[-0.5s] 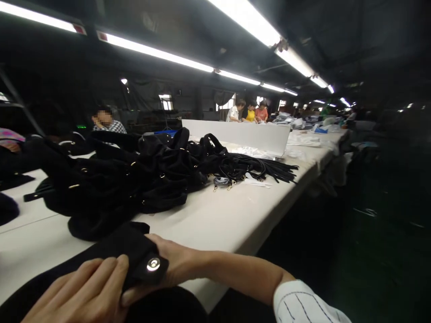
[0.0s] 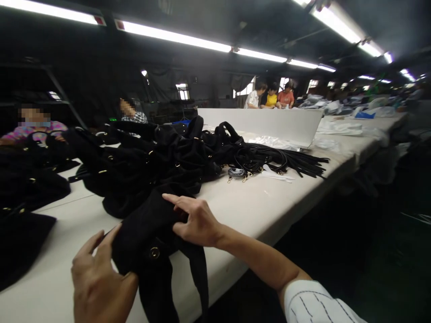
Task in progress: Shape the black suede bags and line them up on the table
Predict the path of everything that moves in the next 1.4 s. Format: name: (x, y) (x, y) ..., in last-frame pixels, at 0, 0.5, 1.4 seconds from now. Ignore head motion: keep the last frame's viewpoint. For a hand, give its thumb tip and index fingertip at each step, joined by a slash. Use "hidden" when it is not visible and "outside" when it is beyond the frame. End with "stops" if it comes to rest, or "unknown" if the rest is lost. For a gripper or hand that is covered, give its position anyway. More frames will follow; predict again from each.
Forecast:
black suede bag: (152, 242) (161, 249) (160, 235)
coiled strap with gold clasps: (236, 172) (236, 172) (240, 207)
left hand: (129, 255)/(118, 227) (127, 261)/(150, 227) (127, 222)/(136, 206)
right hand: (175, 225)/(161, 196) (198, 186)/(195, 184) (214, 218)/(212, 203)

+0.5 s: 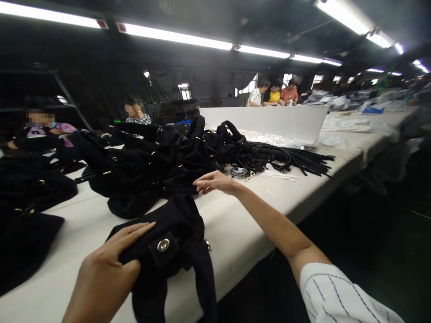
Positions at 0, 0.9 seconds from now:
black suede bag: (165, 247) (164, 233)
coiled strap with gold clasps: (238, 172) (242, 207)
left hand: (132, 258)/(154, 226) (132, 220)/(140, 204)
right hand: (201, 185)/(198, 183) (215, 219)/(213, 203)

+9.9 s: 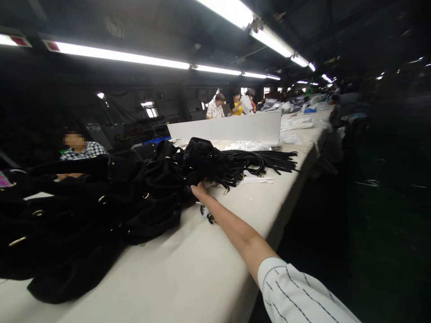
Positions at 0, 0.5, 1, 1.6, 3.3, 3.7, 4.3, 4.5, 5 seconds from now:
black suede bag: hidden hidden hidden outside (59, 179) (63, 186) (35, 246) (47, 244) (44, 243)
black suede bag: hidden hidden hidden hidden (106, 163) (106, 163) (110, 166) (120, 165) (119, 174)

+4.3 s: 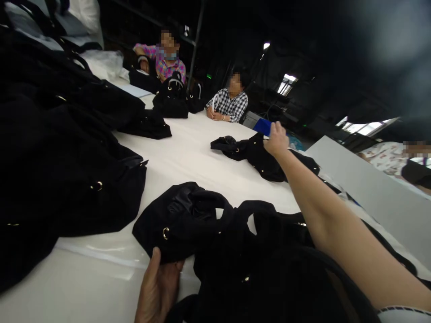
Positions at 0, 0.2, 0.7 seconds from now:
black suede bag: (267, 159) (265, 156) (256, 163)
left hand: (158, 241)/(166, 227) (166, 239)/(168, 226) (182, 250)/(170, 232)
right hand: (263, 137)/(271, 124) (263, 154)/(279, 144) (240, 182)/(241, 174)

